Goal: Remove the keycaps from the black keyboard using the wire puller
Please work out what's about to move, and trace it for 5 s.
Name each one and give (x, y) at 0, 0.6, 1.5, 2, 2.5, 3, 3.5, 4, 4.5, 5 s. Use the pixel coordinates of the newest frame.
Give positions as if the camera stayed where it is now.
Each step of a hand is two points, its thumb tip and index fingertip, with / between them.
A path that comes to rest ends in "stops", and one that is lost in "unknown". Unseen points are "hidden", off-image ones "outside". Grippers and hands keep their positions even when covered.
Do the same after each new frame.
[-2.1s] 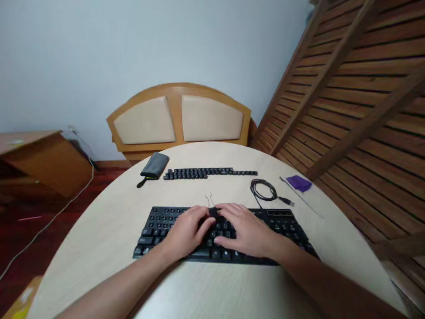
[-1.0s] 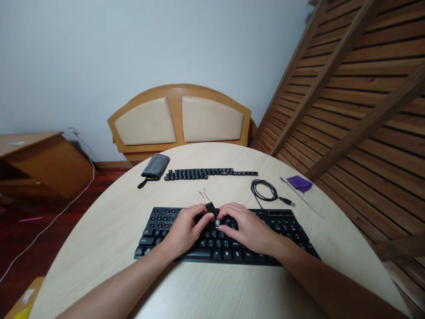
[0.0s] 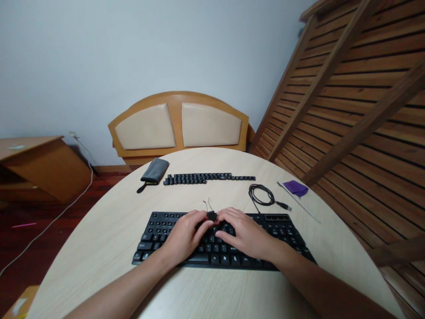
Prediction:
black keycap: hidden (214, 227) (220, 213) (218, 176) (210, 182) stops
right hand: (217, 233)/(217, 227) (216, 235)/(214, 231) (222, 214)/(216, 210) (220, 180)/(215, 175) (213, 184)/(209, 181) (213, 182)/(208, 179) (211, 183)/(207, 179) (220, 202)/(214, 194) (223, 243)/(218, 220) (225, 244)/(223, 229)

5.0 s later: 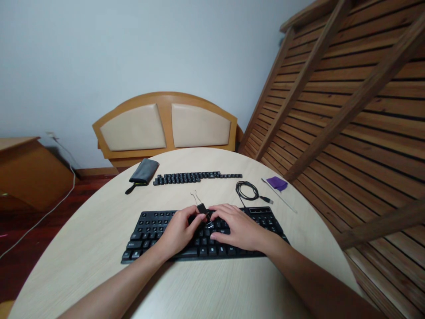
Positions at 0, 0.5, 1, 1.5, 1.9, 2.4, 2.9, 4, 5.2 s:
right hand: (213, 237)/(211, 224) (213, 237)/(211, 223) (214, 236)/(212, 224) (213, 230)/(212, 224) (212, 229)/(212, 224) (213, 228)/(213, 225) (213, 228)/(212, 225) (212, 226)/(211, 219) (210, 224)/(209, 224)

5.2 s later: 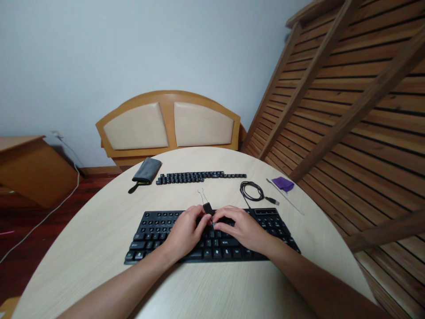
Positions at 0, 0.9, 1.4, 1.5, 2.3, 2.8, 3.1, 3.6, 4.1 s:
black keycap: (214, 223) (218, 205) (211, 178) (210, 178) (205, 178) stops
right hand: (215, 225)/(214, 225) (218, 207)/(215, 203) (211, 178)/(209, 175) (210, 181)/(208, 178) (208, 181)/(205, 177) (208, 181)/(205, 177) (210, 182)/(206, 174) (221, 226)/(216, 215) (222, 253)/(214, 221)

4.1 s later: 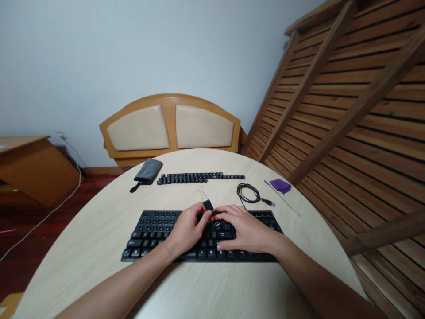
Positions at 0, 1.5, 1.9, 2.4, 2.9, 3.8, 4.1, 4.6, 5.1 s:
wire keycap puller with black handle: (208, 206) (213, 212) (213, 213) (212, 212) (209, 208) stops
right hand: (219, 250)/(212, 220) (218, 233)/(219, 228) (218, 231)/(218, 227) (218, 230)/(218, 227) (217, 228)/(217, 226) (218, 229)/(217, 220) (217, 229)/(218, 219) (217, 231)/(218, 225) (215, 231)/(215, 226)

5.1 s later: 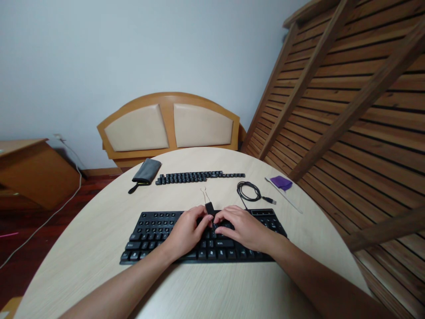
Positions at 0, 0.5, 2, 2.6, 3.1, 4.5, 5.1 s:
black keyboard: (209, 236) (209, 236) (209, 236) (209, 236) (209, 236) (202, 242) (203, 242)
black keycap: (214, 226) (213, 225) (211, 177) stops
right hand: (216, 231)/(216, 226) (216, 228)/(216, 227) (211, 180)/(210, 177) (211, 180)/(209, 177) (210, 181)/(208, 176) (222, 240)/(218, 225) (223, 238)/(220, 231)

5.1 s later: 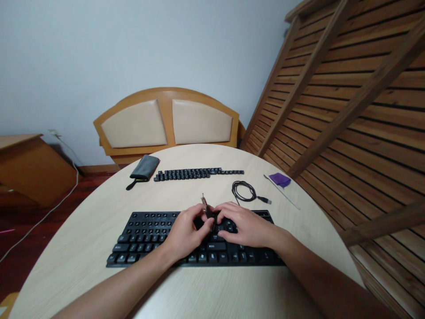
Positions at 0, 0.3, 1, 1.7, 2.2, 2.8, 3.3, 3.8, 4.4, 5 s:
black keycap: hidden hidden hidden hidden hidden (217, 226) (219, 216) (214, 170) (214, 174) (213, 174)
left hand: (213, 219)/(214, 216) (217, 222)/(219, 216) (213, 222)/(215, 222) (212, 221)/(214, 221) (216, 224)/(215, 225) (214, 222)/(216, 223) (207, 211)/(209, 210) stops
right hand: (221, 234)/(218, 227) (221, 235)/(218, 229) (219, 234)/(217, 229) (220, 232)/(219, 229) (219, 231)/(217, 230) (219, 232)/(218, 229) (222, 220)/(219, 217) (212, 169)/(213, 169) (214, 177)/(214, 175) (213, 177)/(212, 174)

